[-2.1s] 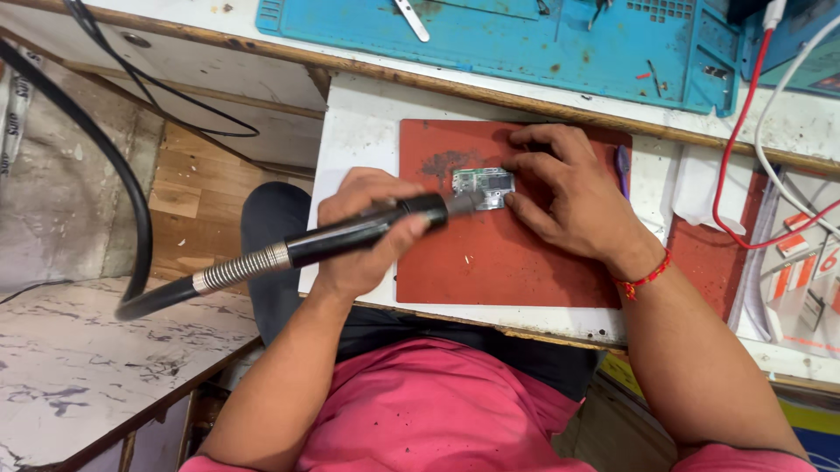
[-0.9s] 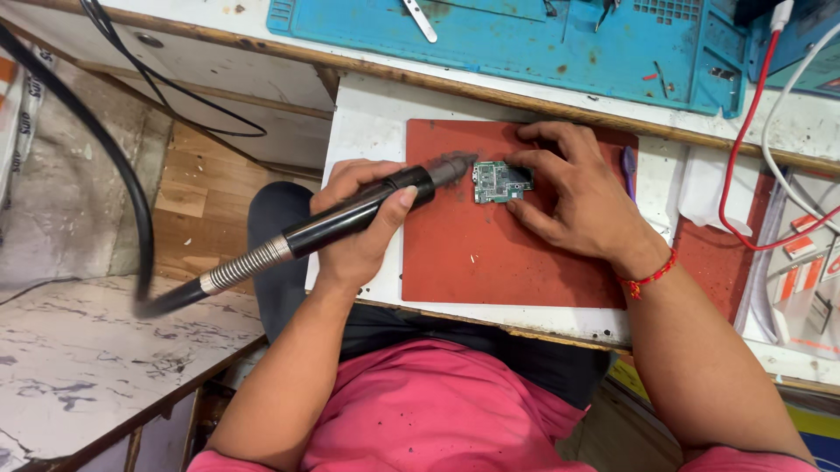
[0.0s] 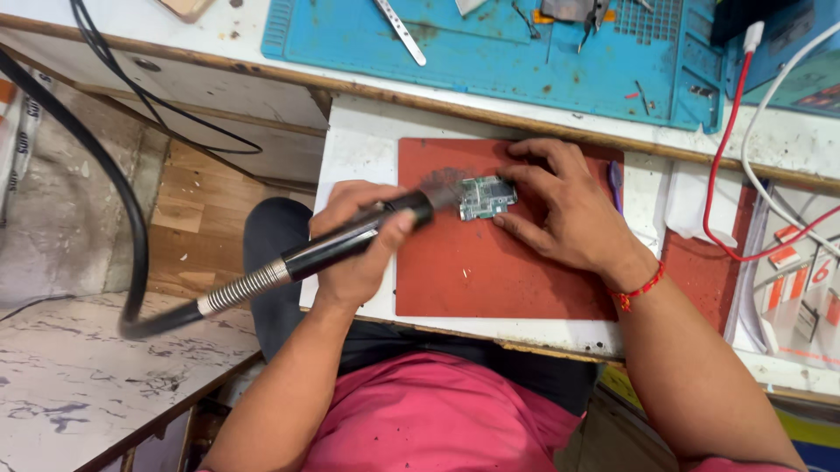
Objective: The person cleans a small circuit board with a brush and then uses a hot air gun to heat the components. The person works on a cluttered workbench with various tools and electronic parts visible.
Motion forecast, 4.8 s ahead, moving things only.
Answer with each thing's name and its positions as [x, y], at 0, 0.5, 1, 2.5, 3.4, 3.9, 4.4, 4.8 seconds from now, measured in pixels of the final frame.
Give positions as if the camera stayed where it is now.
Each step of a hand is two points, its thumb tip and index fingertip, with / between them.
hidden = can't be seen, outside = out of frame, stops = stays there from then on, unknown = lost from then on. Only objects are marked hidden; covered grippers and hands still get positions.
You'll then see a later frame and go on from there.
black hot air gun: [349, 237] [354, 234] [351, 229] [361, 257] [368, 251] [353, 252] [347, 239] [351, 247]
left hand: [411, 222]/[399, 199] [418, 226]/[407, 201] [418, 224]/[404, 195] [421, 239]/[408, 203] [426, 237]/[414, 204] [412, 228]/[399, 203] stops
right hand: [503, 222]/[501, 173] [513, 207]/[503, 170] [511, 203]/[505, 165] [506, 203]/[498, 167] [506, 215]/[497, 170] [505, 215]/[502, 167] [512, 215]/[509, 169] [510, 220]/[502, 169]

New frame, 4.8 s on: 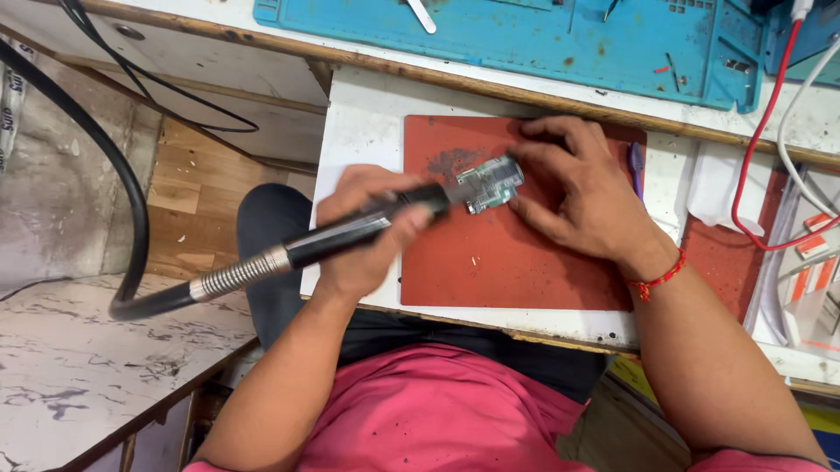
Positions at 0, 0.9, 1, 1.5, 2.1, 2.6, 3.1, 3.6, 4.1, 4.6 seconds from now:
black hot air gun: [357, 228] [368, 238] [352, 222] [358, 225] [356, 225] [348, 221] [346, 216] [351, 219] [367, 236] [370, 241]
left hand: [424, 212]/[412, 183] [432, 218]/[418, 186] [424, 209]/[410, 182] [432, 220]/[417, 187] [421, 210]/[409, 182] [414, 207]/[404, 187] [420, 209]/[411, 183] [419, 205]/[407, 183] [429, 220]/[418, 193] [435, 226]/[425, 196]

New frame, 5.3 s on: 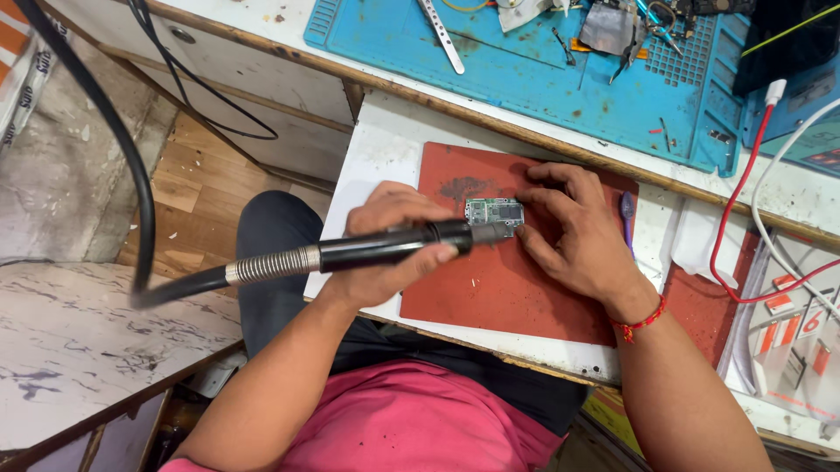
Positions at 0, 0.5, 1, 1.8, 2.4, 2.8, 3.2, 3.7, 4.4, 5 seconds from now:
black hot air gun: [383, 246] [381, 248] [372, 243] [361, 228] [377, 245] [372, 248] [366, 231] [380, 234] [386, 256] [373, 235]
small green circuit board: [495, 215] [500, 207] [504, 203] [511, 203] [505, 210] [506, 207] [506, 205] [499, 220] [488, 220] [499, 211]
left hand: [447, 239]/[437, 211] [443, 236]/[434, 209] [432, 226]/[421, 200] [429, 224]/[420, 200] [439, 234]/[430, 209] [436, 233]/[426, 209] [436, 233]/[426, 203] [445, 240]/[436, 210] [449, 255]/[441, 220] [438, 236]/[430, 208]

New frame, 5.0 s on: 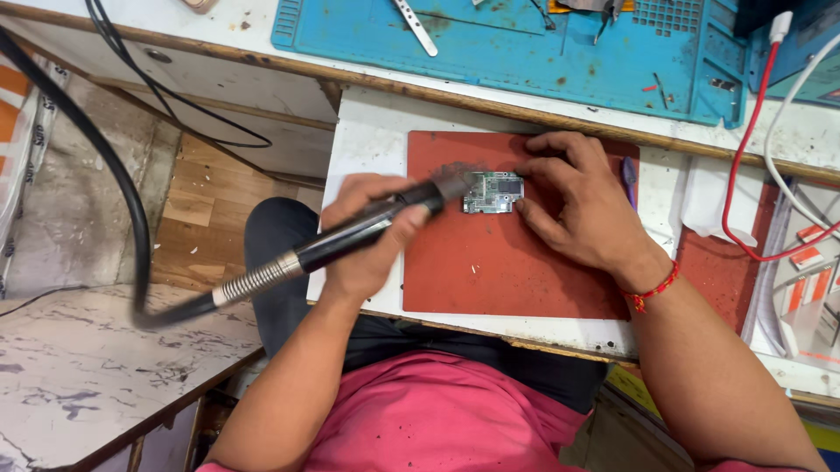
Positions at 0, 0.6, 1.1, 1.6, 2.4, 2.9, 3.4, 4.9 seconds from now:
black hot air gun: [362, 231] [362, 240] [366, 241] [343, 233] [368, 247] [375, 246] [365, 237] [351, 231]

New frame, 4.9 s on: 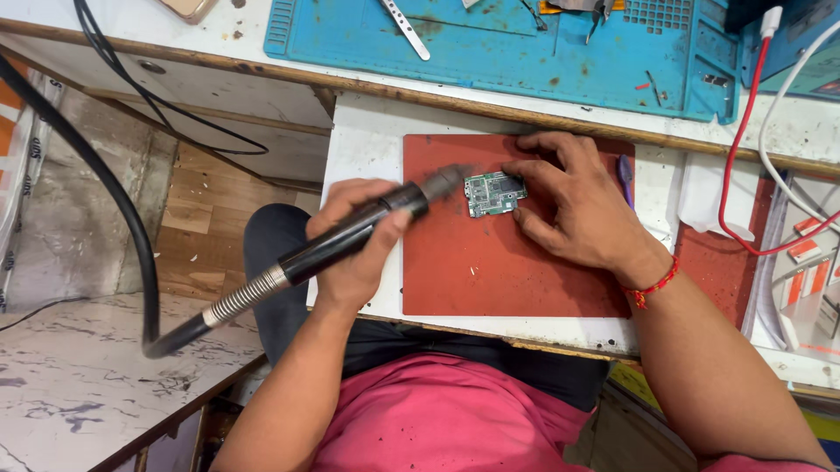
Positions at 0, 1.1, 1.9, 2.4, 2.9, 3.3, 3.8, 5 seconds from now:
black hot air gun: [346, 237] [367, 254] [349, 241] [360, 243] [367, 250] [368, 247] [383, 255] [356, 240]
left hand: [417, 227]/[403, 202] [426, 236]/[414, 208] [420, 231]/[405, 203] [429, 236]/[412, 205] [438, 245]/[421, 210] [437, 236]/[416, 205] [449, 253]/[432, 213] [424, 234]/[415, 205]

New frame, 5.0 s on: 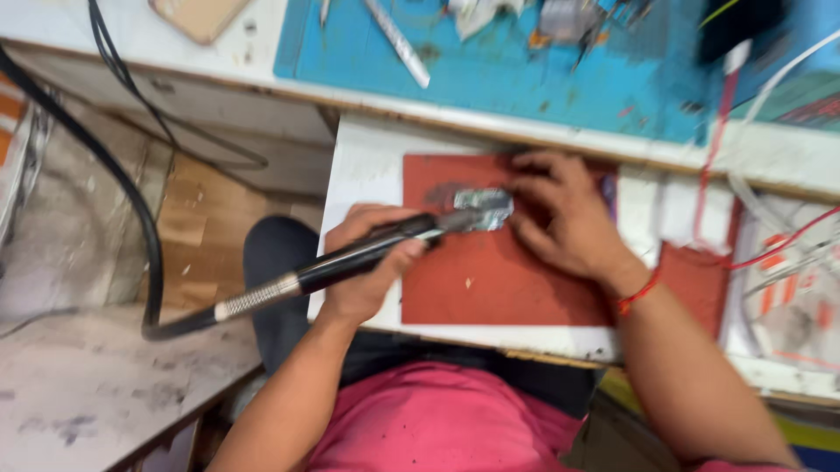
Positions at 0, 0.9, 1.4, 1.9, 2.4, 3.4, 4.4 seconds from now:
black hot air gun: [360, 254] [345, 252] [334, 248] [318, 248] [332, 241] [344, 245] [359, 262]
left hand: [424, 249]/[415, 221] [406, 246]/[397, 219] [400, 246]/[391, 219] [383, 240]/[376, 216] [390, 238]/[386, 214] [403, 245]/[394, 219] [419, 254]/[404, 222]
right hand: [517, 220]/[512, 183] [501, 230]/[494, 184] [508, 224]/[501, 178] [496, 233]/[493, 187] [499, 225]/[492, 180] [495, 230]/[509, 184] [496, 230]/[499, 198]

